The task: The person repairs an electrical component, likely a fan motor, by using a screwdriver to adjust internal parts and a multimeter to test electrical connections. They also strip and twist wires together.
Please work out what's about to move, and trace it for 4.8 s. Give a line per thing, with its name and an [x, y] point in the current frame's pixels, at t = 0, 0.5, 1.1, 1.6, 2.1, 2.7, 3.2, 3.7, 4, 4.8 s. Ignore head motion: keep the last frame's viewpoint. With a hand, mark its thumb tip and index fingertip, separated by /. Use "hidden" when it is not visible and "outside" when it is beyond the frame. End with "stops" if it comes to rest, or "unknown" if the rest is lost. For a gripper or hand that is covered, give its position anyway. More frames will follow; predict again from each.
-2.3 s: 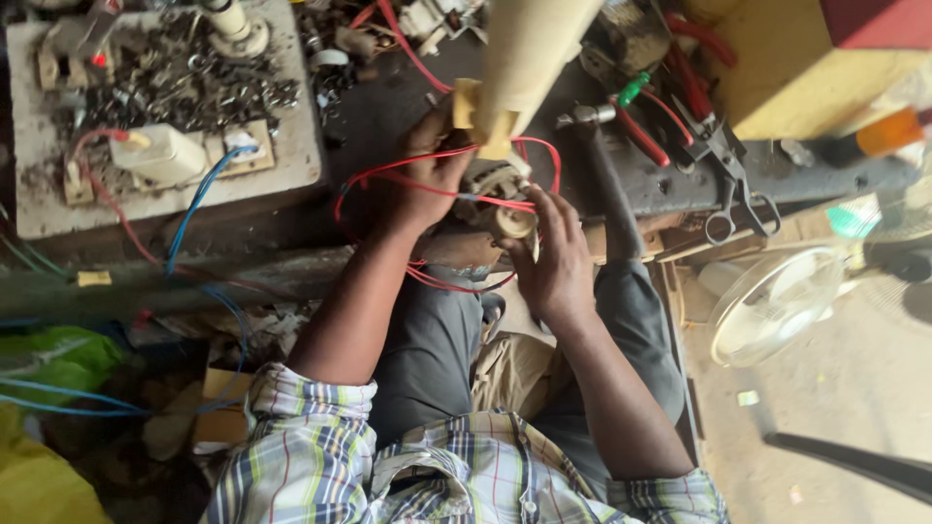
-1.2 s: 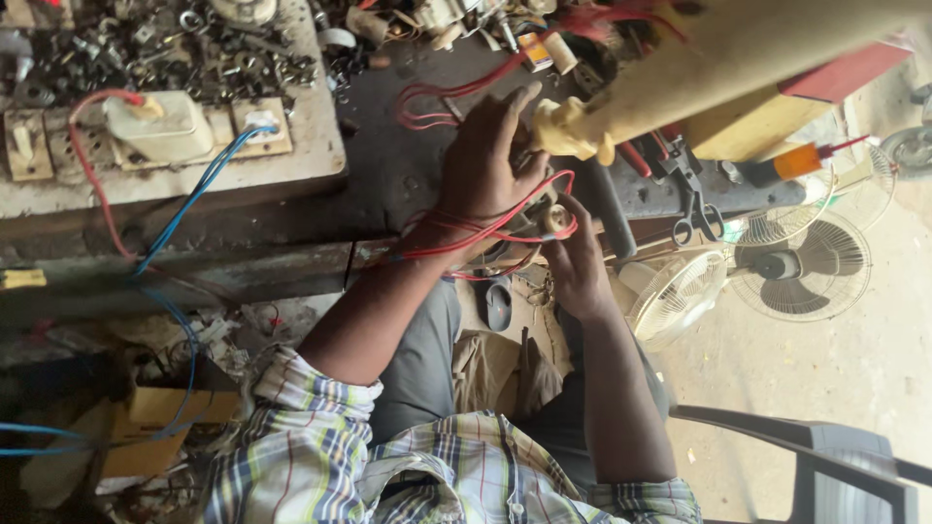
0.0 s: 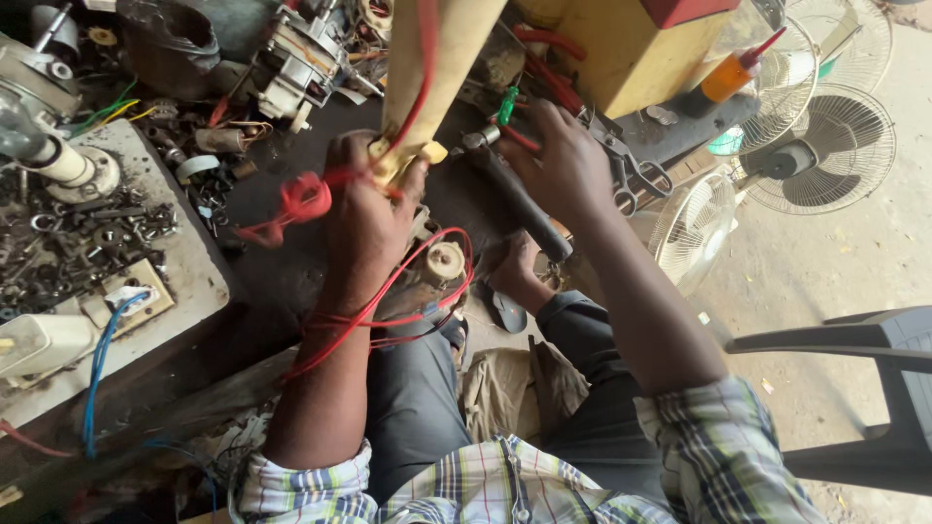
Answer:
cream plastic fan stand column: [431, 73] [378, 36] [386, 94] [387, 103] [386, 113] [384, 122] [387, 130] [386, 133] [388, 140] [388, 141]
green-handled screwdriver: [507, 105] [552, 111] [458, 235] [447, 226] [443, 222] [437, 220] [424, 215] [436, 222] [428, 213] [442, 218]
looped red wires: [382, 309] [389, 302] [378, 303] [374, 301] [371, 306] [366, 312] stops
left hand: [425, 164]/[385, 148] [412, 158]/[372, 146] [411, 152]/[373, 139] [413, 152]/[377, 141] [412, 150]/[378, 142] [408, 155]/[372, 144] [406, 156]/[369, 149] [409, 156]/[369, 151] [410, 157]/[369, 152] [408, 155]/[365, 142]
right hand: [505, 149]/[531, 105] [544, 128]/[561, 105] [470, 265]/[476, 235] [448, 253]/[456, 223] [441, 248]/[452, 218] [429, 228]/[450, 238] [443, 242]/[454, 208] [446, 206]/[441, 213] [437, 210]/[443, 248] [454, 202]/[436, 196]

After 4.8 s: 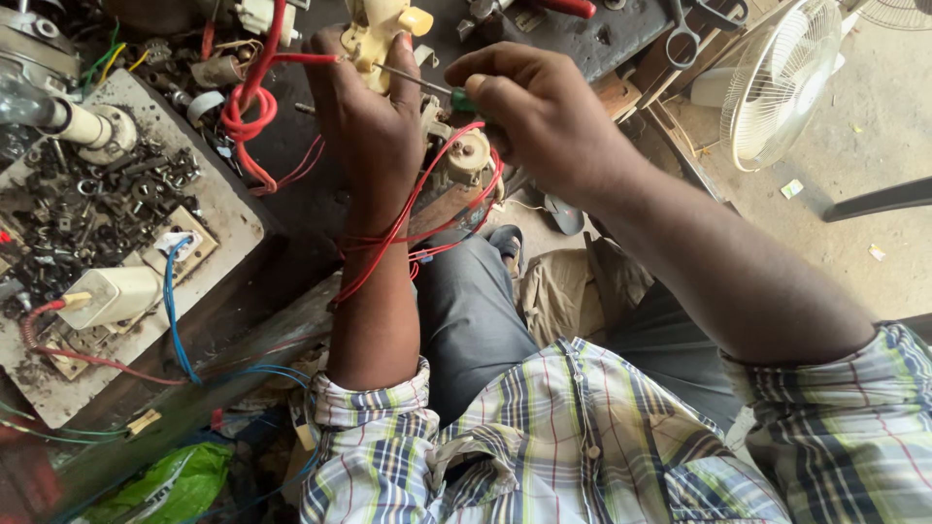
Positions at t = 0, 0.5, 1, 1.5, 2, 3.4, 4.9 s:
cream plastic fan stand column: [379, 26] [384, 41] [378, 52] [367, 63] [362, 62] [355, 52] [350, 64]
green-handled screwdriver: [454, 98] [440, 93] [457, 103] [429, 97] [435, 81] [445, 88] [422, 79]
left hand: [405, 38]/[354, 34] [411, 39]/[349, 15] [410, 46]/[339, 16] [403, 45]/[330, 20] [406, 52]/[328, 24] [392, 41]/[324, 18] [385, 50]/[335, 29]
right hand: [467, 80]/[446, 81] [450, 96]/[467, 134] [448, 126]/[458, 89] [445, 104]/[448, 154] [467, 114]/[459, 76] [456, 82]/[455, 69] [463, 121]/[479, 100]

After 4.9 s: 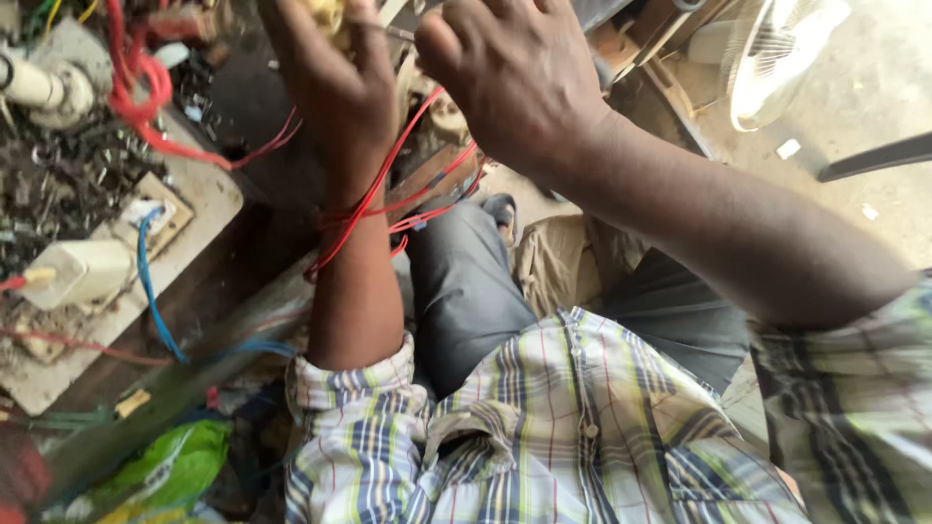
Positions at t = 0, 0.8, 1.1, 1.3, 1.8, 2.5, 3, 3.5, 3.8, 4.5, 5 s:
cream plastic fan stand column: [323, 12] outside outside outside outside outside outside outside outside outside outside
metal fan motor with plastic gear: [434, 109] [413, 44] [432, 30] [429, 23] [409, 53] [383, 93] stops
green-handled screwdriver: [405, 35] outside outside stops
looped red wires: [364, 210] [351, 195] [349, 190] [359, 199] [401, 226] [393, 210] [459, 227] [496, 171] [499, 167] [504, 165] [503, 117]
left hand: outside outside outside outside [403, 71]/[361, 28] outside outside outside outside outside outside
right hand: [450, 82]/[467, 58] [399, 121]/[408, 12] [416, 77]/[421, 4] [415, 71]/[421, 1] [411, 79]/outside [473, 42]/[476, 16] [577, 133]/[569, 133] [635, 101]/[628, 101] [630, 99]/[623, 103] [626, 101]/[612, 110] [601, 131]/[592, 131]

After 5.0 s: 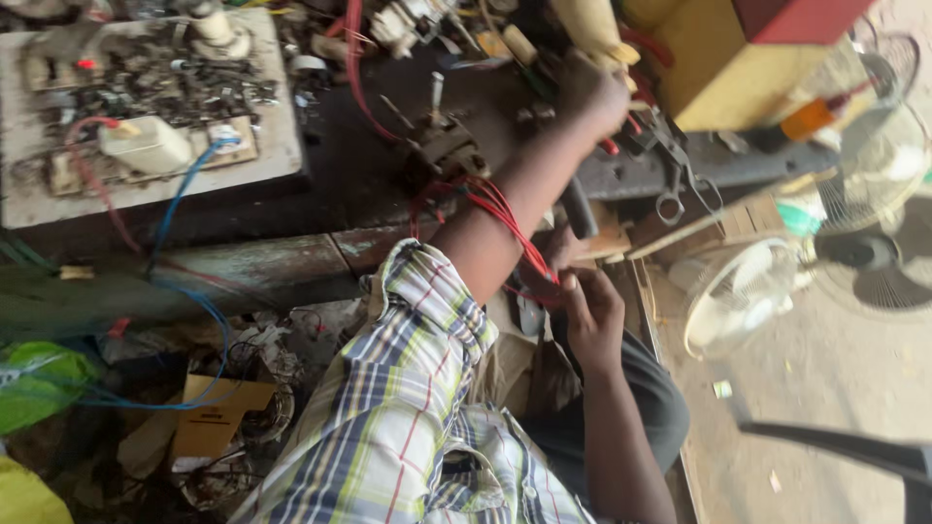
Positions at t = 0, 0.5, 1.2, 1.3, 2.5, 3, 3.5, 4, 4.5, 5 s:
cream plastic fan stand column: [590, 26] [590, 74] stops
looped red wires: [507, 226] [418, 322] [422, 364] [411, 358] [413, 262] stops
left hand: [628, 63]/[593, 57] [584, 251]/[626, 209] [436, 281]/[443, 285] [398, 331]/[396, 332] outside outside outside [441, 126]/[427, 125] [410, 11]/[394, 24] [429, 150]/[427, 158]
right hand: [568, 278]/[563, 275] [528, 317]/[528, 308] [530, 325]/[539, 307] [562, 319]/[571, 298] [456, 215]/[457, 206] [596, 184]/[610, 177] [848, 199]/[882, 210] [426, 397]/[461, 390] [310, 519]/[300, 508] [391, 460]/[392, 440]

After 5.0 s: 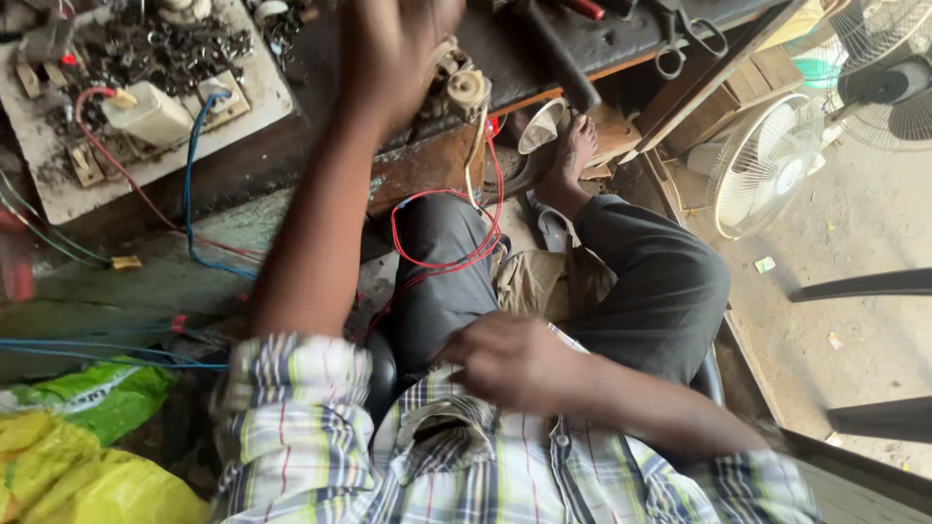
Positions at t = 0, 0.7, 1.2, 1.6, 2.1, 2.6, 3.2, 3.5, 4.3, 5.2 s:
metal fan motor with plastic gear: [456, 84] [456, 84] [456, 84] [456, 84] [456, 84] [456, 84] [456, 84] [456, 84] [456, 84] [452, 63]
looped red wires: [449, 265] [447, 250] [481, 257] [511, 280] [513, 272] [509, 264] [468, 263] [347, 234] [412, 291] [406, 240]
cream sleeved cable: [472, 163] [472, 163] [472, 163] [472, 163] [488, 156] [487, 179] [563, 128] [531, 88] [510, 102] [505, 103]
left hand: [441, 48]/[438, 66] [428, 266]/[419, 264] [457, 299]/[427, 296] [494, 319]/[479, 315] [493, 296]/[489, 300] [498, 283]/[492, 288] [443, 278]/[444, 277] [280, 267]/[289, 267] [368, 311]/[355, 268] [468, 86]/outside
right hand: [466, 374]/[464, 352] [485, 266]/[486, 230] [476, 210]/[470, 188] [546, 191]/[543, 176] [488, 143]/[501, 139] [491, 130]/[503, 119] [559, 64]/[549, 63] [562, 117]/[564, 82] [526, 172]/[528, 134] [508, 218]/[497, 202]

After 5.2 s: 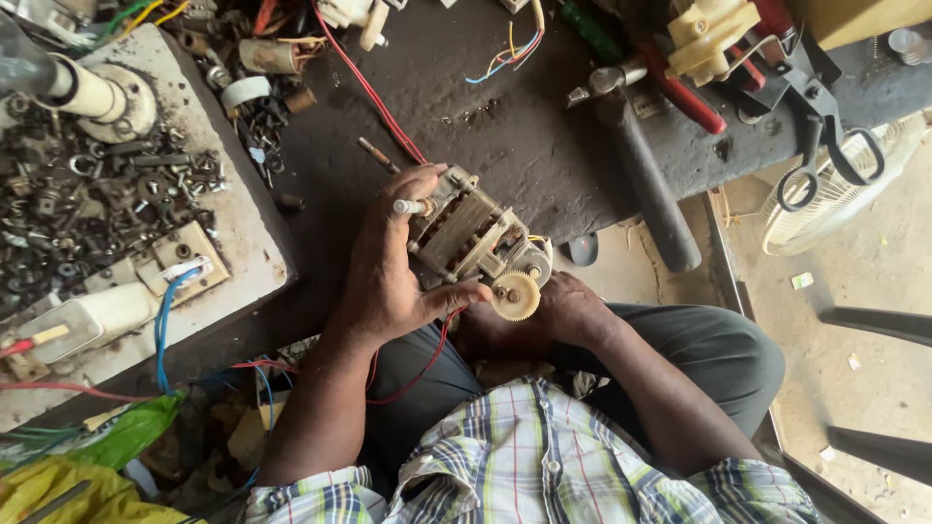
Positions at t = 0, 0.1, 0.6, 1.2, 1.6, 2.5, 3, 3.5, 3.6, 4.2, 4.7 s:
metal fan motor with plastic gear: [469, 236] [468, 237] [468, 215] [450, 219] [449, 224] [448, 225] [466, 234] [464, 233] [465, 231] [465, 241] [466, 242]
red-handled screwdriver: hidden hidden hidden hidden hidden [767, 211] [577, 315] [549, 315] [549, 317] [548, 308] [542, 295]
left hand: [486, 300]/[428, 177] [485, 299]/[429, 180] [468, 258]/[422, 157] [461, 253]/[410, 164] [464, 259]/[411, 170] [456, 263]/[413, 168] [455, 185]/[438, 162] [448, 175]/[453, 156] [448, 174]/[452, 156] [450, 180]/[454, 160] [470, 208]/[452, 162]
right hand: [528, 309]/[517, 285] [530, 308]/[520, 288] [523, 318]/[513, 280] [820, 92]/[822, 75] [734, 7]/outside [732, 253]/[739, 243] [587, 358]/[602, 327] [561, 358]/[570, 324] [558, 359]/[566, 324] [569, 351]/[567, 316] [566, 341]/[559, 318]

